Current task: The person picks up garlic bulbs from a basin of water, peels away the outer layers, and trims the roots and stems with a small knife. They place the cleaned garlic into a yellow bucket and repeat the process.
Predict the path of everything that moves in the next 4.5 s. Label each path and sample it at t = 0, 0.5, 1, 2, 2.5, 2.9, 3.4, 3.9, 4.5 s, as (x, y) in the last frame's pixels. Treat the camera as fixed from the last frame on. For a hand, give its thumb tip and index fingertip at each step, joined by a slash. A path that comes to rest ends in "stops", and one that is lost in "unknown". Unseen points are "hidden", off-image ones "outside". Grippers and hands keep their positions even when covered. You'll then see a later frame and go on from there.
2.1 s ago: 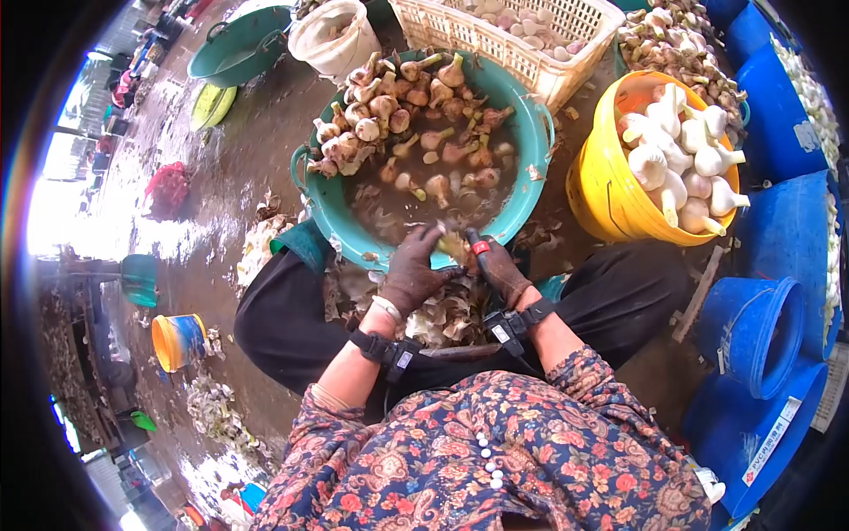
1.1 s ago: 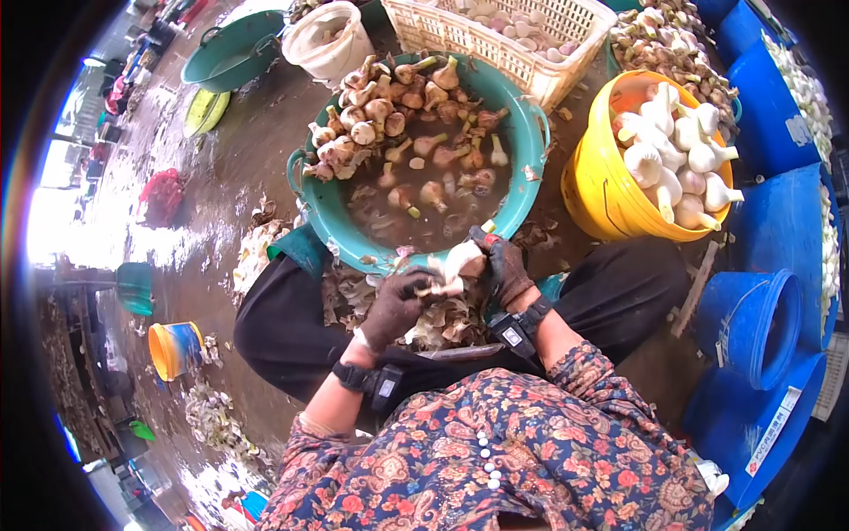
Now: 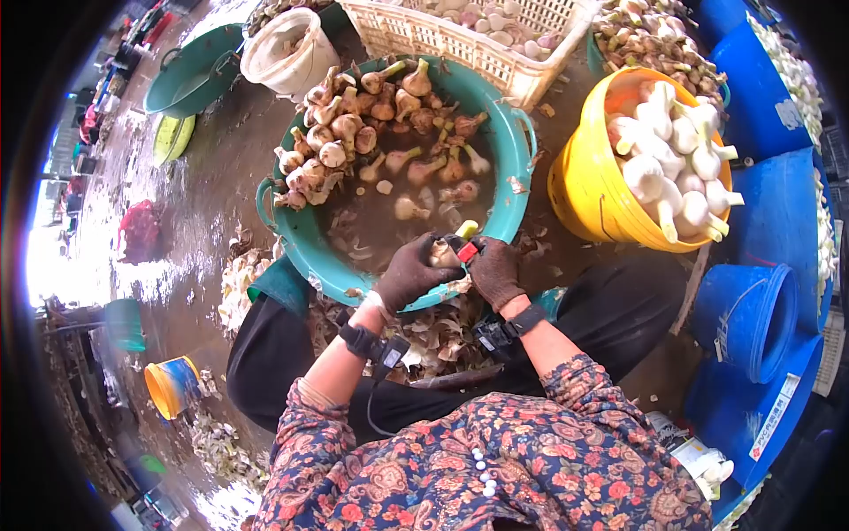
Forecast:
small knife with red handle: (466, 252) (475, 262) (461, 283) (470, 250) (474, 237) (460, 259) (467, 254) (447, 300) hidden
garlic bulb: (446, 252) (440, 262) (441, 275) (634, 148) hidden hidden hidden hidden hidden
garlic bulb: (407, 208) (407, 208) (407, 208) (407, 208) (437, 228) (439, 255) (443, 268) (419, 265) (469, 242)
left hand: (459, 271)/(450, 241) (450, 288)/(441, 264) (432, 284)/(430, 276) (401, 271)/(390, 243) (448, 243)/(437, 223) (457, 278)/(437, 244) (441, 277)/(427, 245) (402, 268)/(410, 266) (391, 364)/(385, 340)
right hand: (462, 243)/(468, 250) (462, 250)/(450, 267) (442, 280)/(436, 268) (581, 197)/(536, 181) (463, 228)/(472, 238) (454, 247)/(460, 251) (452, 240)/(433, 261) (439, 288)/(422, 255) (497, 225)/(475, 219)

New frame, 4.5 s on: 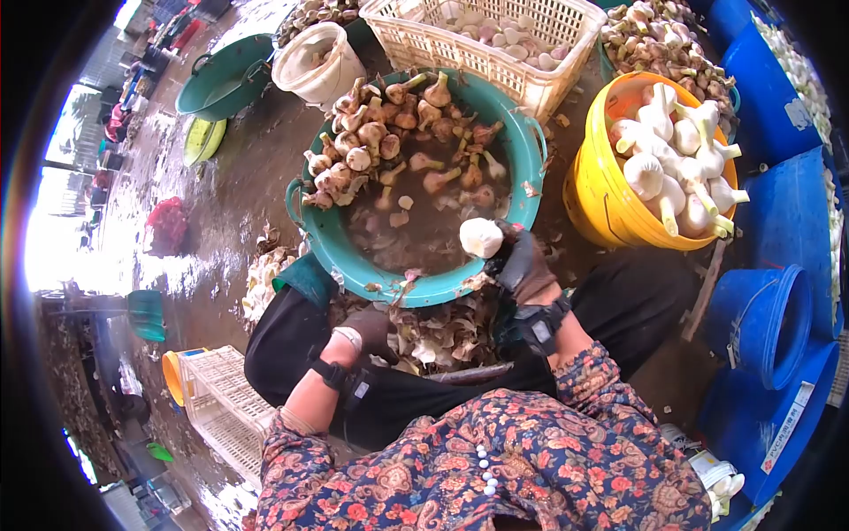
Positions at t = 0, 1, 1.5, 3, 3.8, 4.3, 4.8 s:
small knife with red handle: hidden (494, 228) (495, 236) (473, 282) (465, 284) (462, 265) (487, 244)
garlic bulb: hidden (467, 230) (455, 232) (439, 267) (429, 269) (433, 274) (463, 251)
left hand: (403, 354)/(399, 332) (477, 241)/(475, 219) (454, 242)/(453, 228) (433, 267)/(428, 248) (420, 263)/(425, 257) (398, 254)/(407, 253) (413, 293)/(404, 276)
right hand: (506, 222)/(487, 217) (486, 216)/(493, 233) (482, 225)/(477, 242) (452, 283)/(440, 248) (442, 280)/(433, 240) (445, 264)/(445, 260) (477, 233)/(461, 235)

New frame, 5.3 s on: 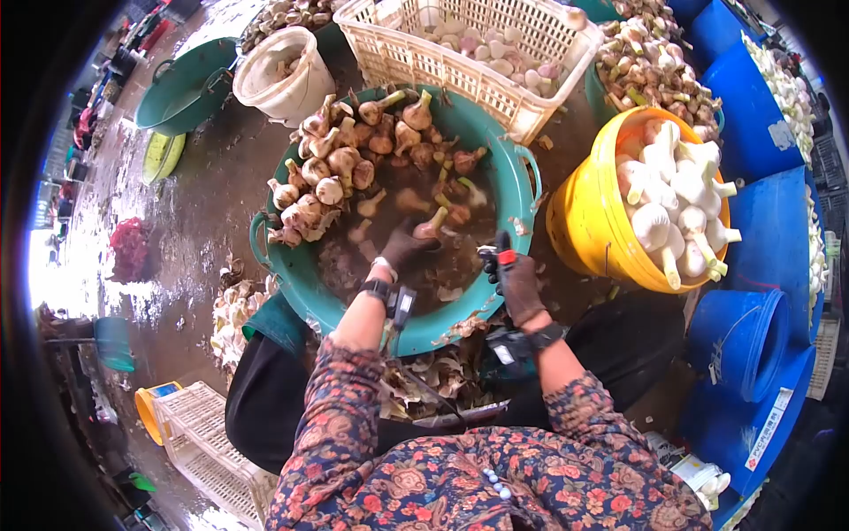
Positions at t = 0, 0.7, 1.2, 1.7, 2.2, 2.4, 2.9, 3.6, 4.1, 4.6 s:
small knife with red handle: (505, 258) (483, 286) (467, 316) (474, 311) (498, 282) (499, 278) (497, 286) (494, 298) (479, 306) (475, 323)
garlic bulb: (427, 230) (449, 296) (454, 323) (451, 322) (463, 291) (463, 281) (479, 162) hidden hidden hidden
garlic bulb: hidden hidden hidden hidden (419, 230) (419, 230) (432, 245) (456, 313) (466, 329) (453, 330)
left hand: (439, 243)/(427, 220) (463, 315)/(447, 282) (439, 320)/(437, 313) (422, 327)/(420, 310) (418, 339)/(403, 329) (413, 268)/(396, 238) (446, 254)/(436, 236) (470, 329)/(454, 296) (453, 339)/(454, 317) (429, 319)/(433, 320)
right hand: (500, 237)/(486, 257) (475, 271)/(462, 293) (452, 308)/(448, 319) (458, 307)/(454, 298) (487, 268)/(478, 278) (485, 268)/(475, 276) (536, 209)/(511, 213) (478, 289)/(467, 298) (468, 290)/(443, 318) (458, 315)/(441, 320)

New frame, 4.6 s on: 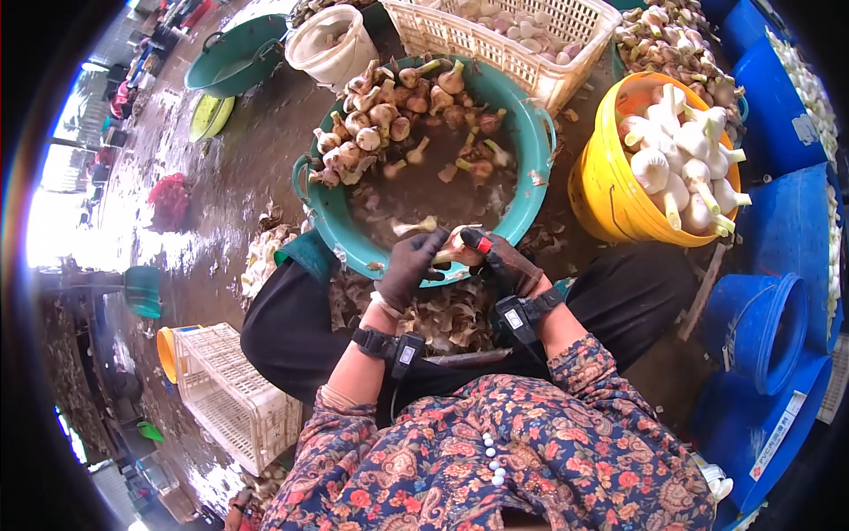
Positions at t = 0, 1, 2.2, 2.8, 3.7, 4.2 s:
small knife with red handle: (483, 246) (497, 244) (475, 248) (511, 226) hidden hidden
garlic bulb: hidden hidden (451, 256) (476, 225) (480, 242) (477, 238)
left hand: (441, 236)/(446, 243) (407, 246)/(400, 239) (455, 260)/(440, 231) (456, 317)/(460, 303) (428, 312)/(422, 302) (416, 253)/(421, 243)
right hand: (467, 234)/(452, 240) (482, 237)/(454, 226) (458, 239)/(451, 250) (493, 220)/(471, 212) (492, 226)/(471, 227) (486, 221)/(471, 227)

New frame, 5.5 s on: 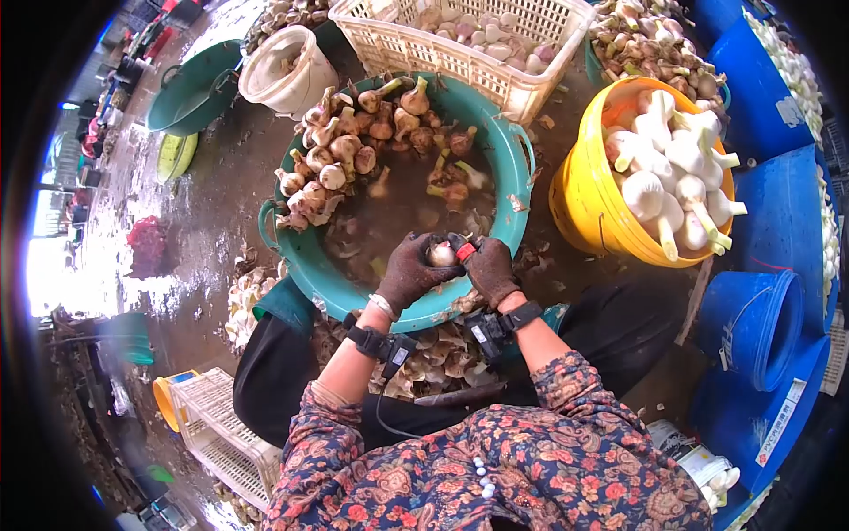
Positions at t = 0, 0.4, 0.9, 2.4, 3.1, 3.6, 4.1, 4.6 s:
small knife with red handle: (464, 251) (474, 258) (477, 288) (488, 268) (550, 202) (473, 277) (481, 279) (466, 311)
garlic bulb: (442, 254) (434, 256) (459, 305) (462, 271) (490, 169) hidden hidden hidden
garlic bulb: hidden hidden hidden hidden (436, 225) (441, 287) (446, 286) (438, 294)
left hand: (458, 268)/(447, 244) (450, 282)/(439, 248) (454, 319)/(451, 294) (430, 266)/(414, 242) (431, 236)/(438, 224) (461, 306)/(447, 270) (456, 311)/(447, 277) (426, 285)/(428, 278)
right hand: (455, 240)/(465, 253) (460, 243)/(448, 262) (459, 287)/(446, 297) (479, 251)/(471, 272) (539, 191)/(503, 194) (459, 266)/(467, 275) (470, 266)/(449, 286) (443, 310)/(437, 279)

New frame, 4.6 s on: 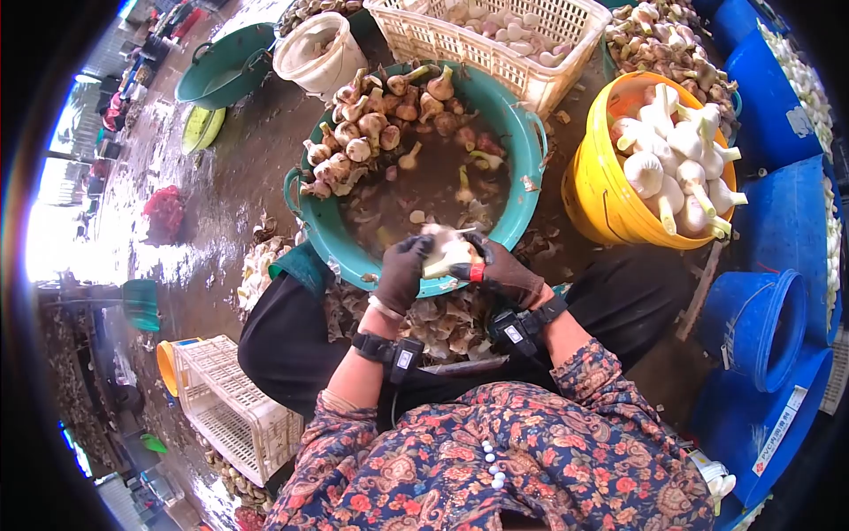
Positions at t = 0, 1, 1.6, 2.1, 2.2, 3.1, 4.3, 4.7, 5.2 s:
small knife with red handle: (475, 272) (527, 226) (518, 212) (489, 231) (490, 231) (475, 246) (508, 196) (480, 259) (496, 232)
garlic bulb: (450, 254) (493, 225) hidden hidden hidden hidden hidden hidden hidden
garlic bulb: (464, 192) (464, 192) (476, 182) (468, 224) (466, 229) (455, 245) (463, 190) hidden hidden
left hand: (439, 244)/(442, 239) (374, 326)/(380, 320) (483, 199)/(477, 187) (472, 247)/(466, 216) (471, 251)/(465, 221) (445, 253)/(444, 245) (417, 203)/(396, 197) (438, 183)/(427, 173) (435, 172)/(415, 157)
right hand: (453, 267)/(450, 241) (513, 216)/(495, 215) (509, 195)/(509, 216) (480, 219)/(483, 230) (478, 221)/(480, 234) (464, 227)/(457, 243) (496, 193)/(478, 195) (472, 243)/(476, 243) (485, 214)/(480, 232)

